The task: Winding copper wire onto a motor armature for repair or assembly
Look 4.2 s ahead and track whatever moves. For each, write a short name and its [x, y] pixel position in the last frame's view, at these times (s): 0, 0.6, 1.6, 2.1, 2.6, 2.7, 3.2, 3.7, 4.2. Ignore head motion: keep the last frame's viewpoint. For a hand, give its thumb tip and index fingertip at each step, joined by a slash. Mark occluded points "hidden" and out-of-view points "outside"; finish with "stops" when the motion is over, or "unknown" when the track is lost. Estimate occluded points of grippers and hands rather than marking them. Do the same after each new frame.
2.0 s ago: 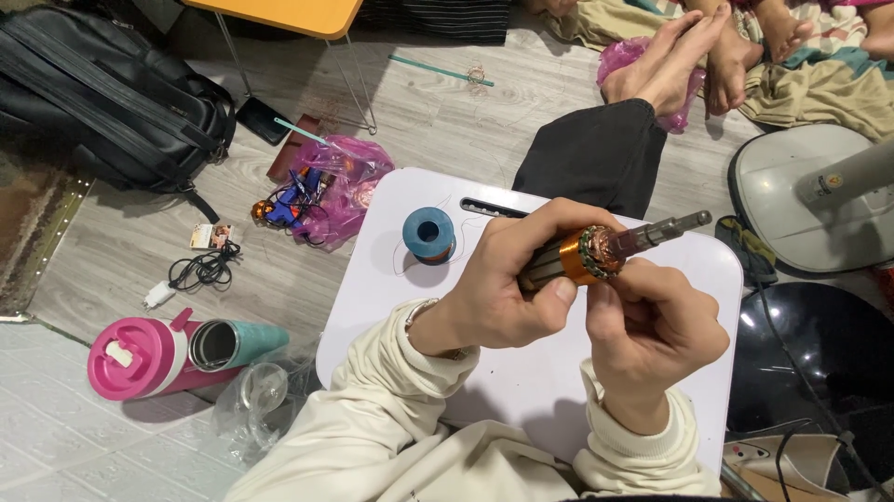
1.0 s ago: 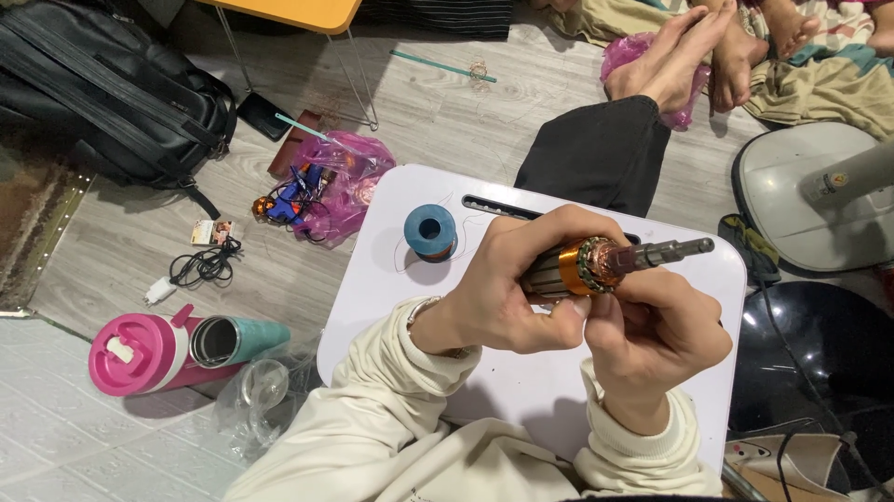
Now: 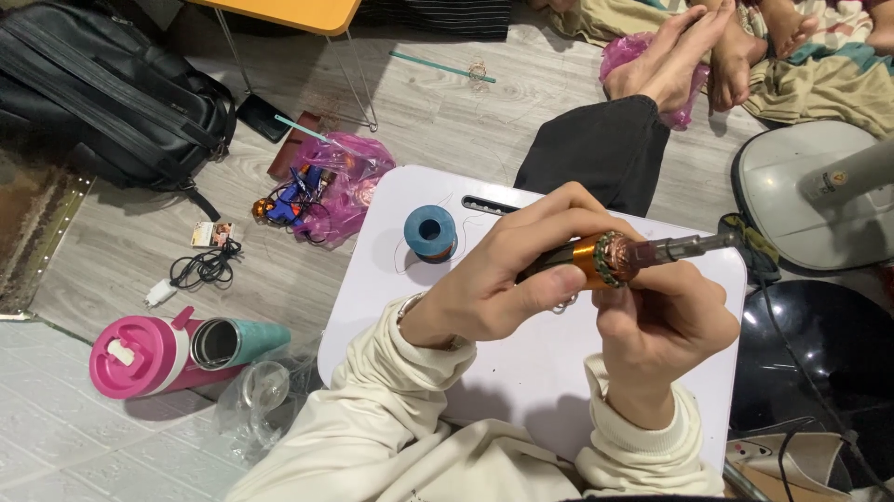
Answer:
left hand: [576, 282]/[630, 241] [584, 272]/[641, 219] [586, 301]/[630, 222] [578, 296]/[632, 223] [587, 292]/[628, 224] [587, 293]/[625, 224] [583, 286]/[632, 230] [574, 286]/[628, 219] [585, 279]/[633, 221]

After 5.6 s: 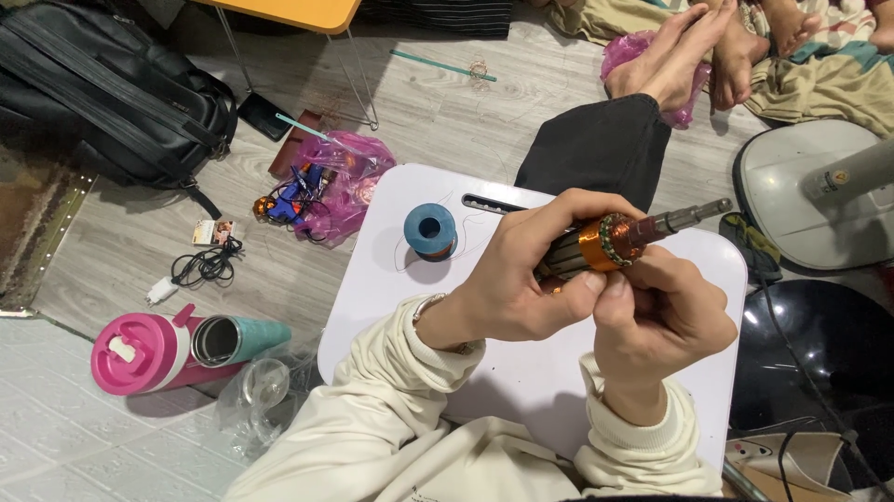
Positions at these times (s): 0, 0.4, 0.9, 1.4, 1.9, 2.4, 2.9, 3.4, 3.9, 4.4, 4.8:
copper-wound motor armature with steel shaft: [608, 243] [604, 248] [604, 245] [623, 236] [631, 232] [618, 223] [624, 223] [628, 225] [624, 228] [624, 231] [610, 235]
left hand: [595, 290]/[632, 218] [589, 292]/[627, 223] [591, 287]/[627, 225] [604, 261]/[639, 199] [600, 243]/[655, 198] [594, 224]/[645, 193] [615, 270]/[641, 178] [608, 252]/[643, 185] [588, 280]/[638, 203] [583, 268]/[635, 193] [580, 270]/[625, 205]
right hand: [612, 281]/[627, 254] [610, 284]/[625, 261] [606, 284]/[618, 265] [619, 273]/[631, 274] [635, 269]/[640, 273] [620, 258]/[630, 241] [631, 259]/[635, 264] [636, 261]/[644, 266] [630, 264]/[641, 269] [625, 269]/[629, 268] [612, 270]/[618, 264]

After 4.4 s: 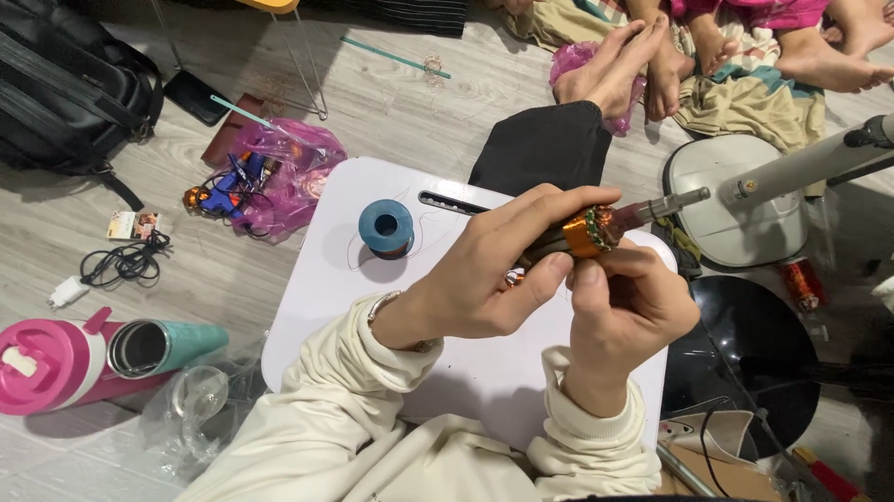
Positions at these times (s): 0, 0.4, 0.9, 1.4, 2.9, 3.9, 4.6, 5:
copper-wound motor armature with steel shaft: [590, 231] [577, 235] [570, 240] [573, 243] [571, 245] [568, 246] [595, 236] [592, 237]
left hand: [555, 266]/[607, 195] [552, 267]/[597, 206] [562, 287]/[593, 213] [556, 293]/[596, 218] [546, 289]/[600, 225] [563, 295]/[592, 228] [575, 261]/[614, 197] [570, 260]/[614, 199]
right hand: [587, 267]/[590, 267] [575, 268]/[580, 263] [575, 273]/[582, 257] [578, 279]/[587, 249] [564, 278]/[578, 250] [565, 281]/[579, 244] [587, 269]/[594, 271] [584, 274]/[590, 263]

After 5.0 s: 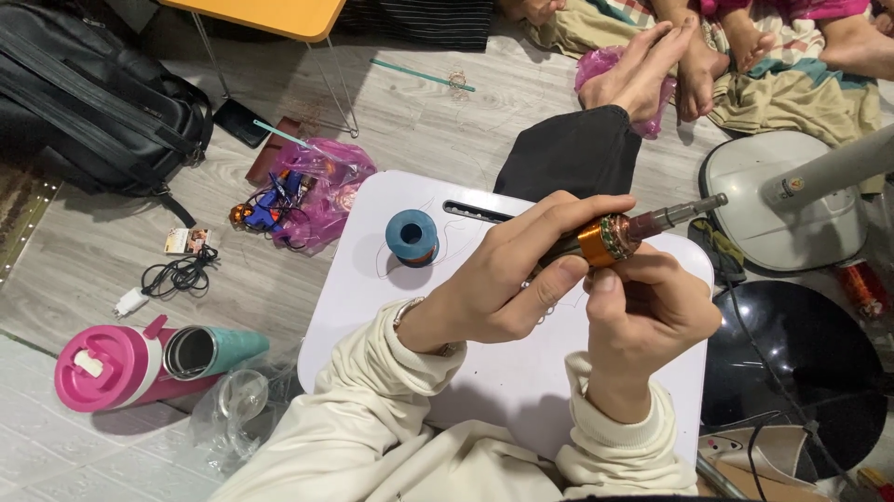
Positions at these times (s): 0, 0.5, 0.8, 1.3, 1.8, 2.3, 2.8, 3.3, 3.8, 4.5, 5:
left hand: [581, 264]/[623, 202] [577, 263]/[622, 203] [578, 259]/[622, 203] [585, 269]/[612, 203] [588, 275]/[614, 203] [591, 282]/[620, 212] [587, 264]/[616, 205] [573, 255]/[620, 212] [563, 273]/[610, 214] [573, 291]/[609, 228] [589, 296]/[607, 229]
right hand: [602, 279]/[608, 268] [601, 278]/[609, 270] [600, 277]/[608, 271] [601, 274]/[606, 264] [610, 273]/[616, 265] [614, 277]/[619, 253] [610, 274]/[615, 253] [604, 275]/[617, 241] [596, 276]/[609, 242] [593, 284]/[602, 253] [590, 286]/[598, 259]

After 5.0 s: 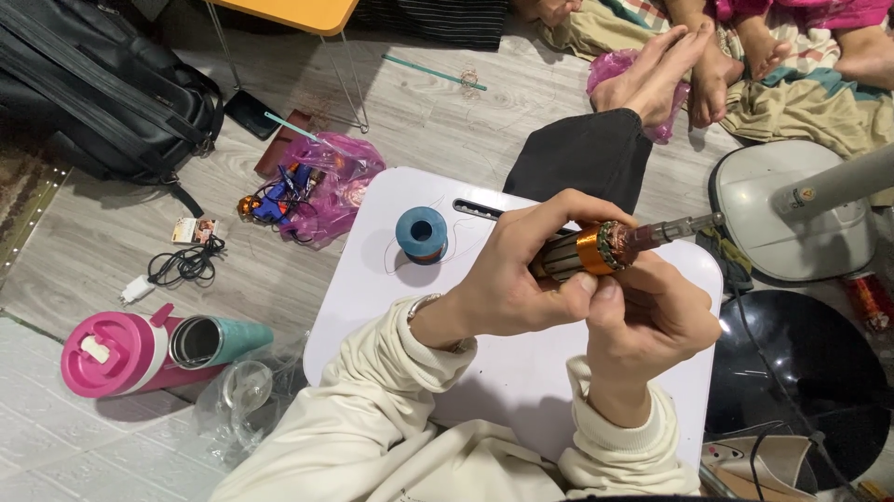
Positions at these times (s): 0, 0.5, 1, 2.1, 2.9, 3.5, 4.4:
copper-wound motor armature with steel shaft: [605, 248] [608, 244] [608, 246] [618, 230] [598, 238] [604, 240] [605, 242]
left hand: [604, 294]/[624, 228] [586, 278]/[619, 218] [585, 278]/[620, 220] [595, 252]/[641, 194] [594, 280]/[623, 210] stops
right hand: [601, 285]/[610, 259] [615, 279]/[626, 244] [614, 284]/[623, 252] [616, 267]/[619, 262] [602, 274]/[610, 256] [606, 275]/[616, 252] [607, 275]/[617, 253]

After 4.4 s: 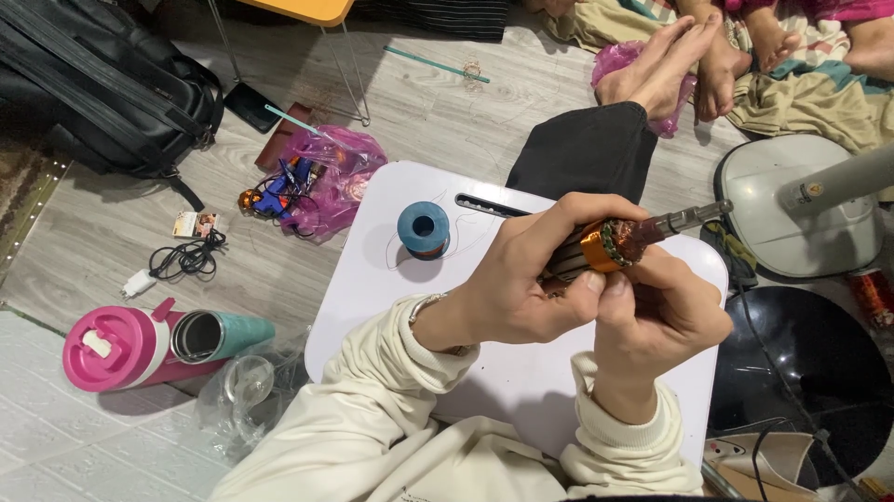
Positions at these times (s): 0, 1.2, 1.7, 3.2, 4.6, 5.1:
left hand: [596, 283]/[633, 218] [593, 283]/[632, 215] [586, 265]/[641, 214] [581, 279]/[630, 218] [586, 288]/[624, 226] [591, 284]/[645, 197]

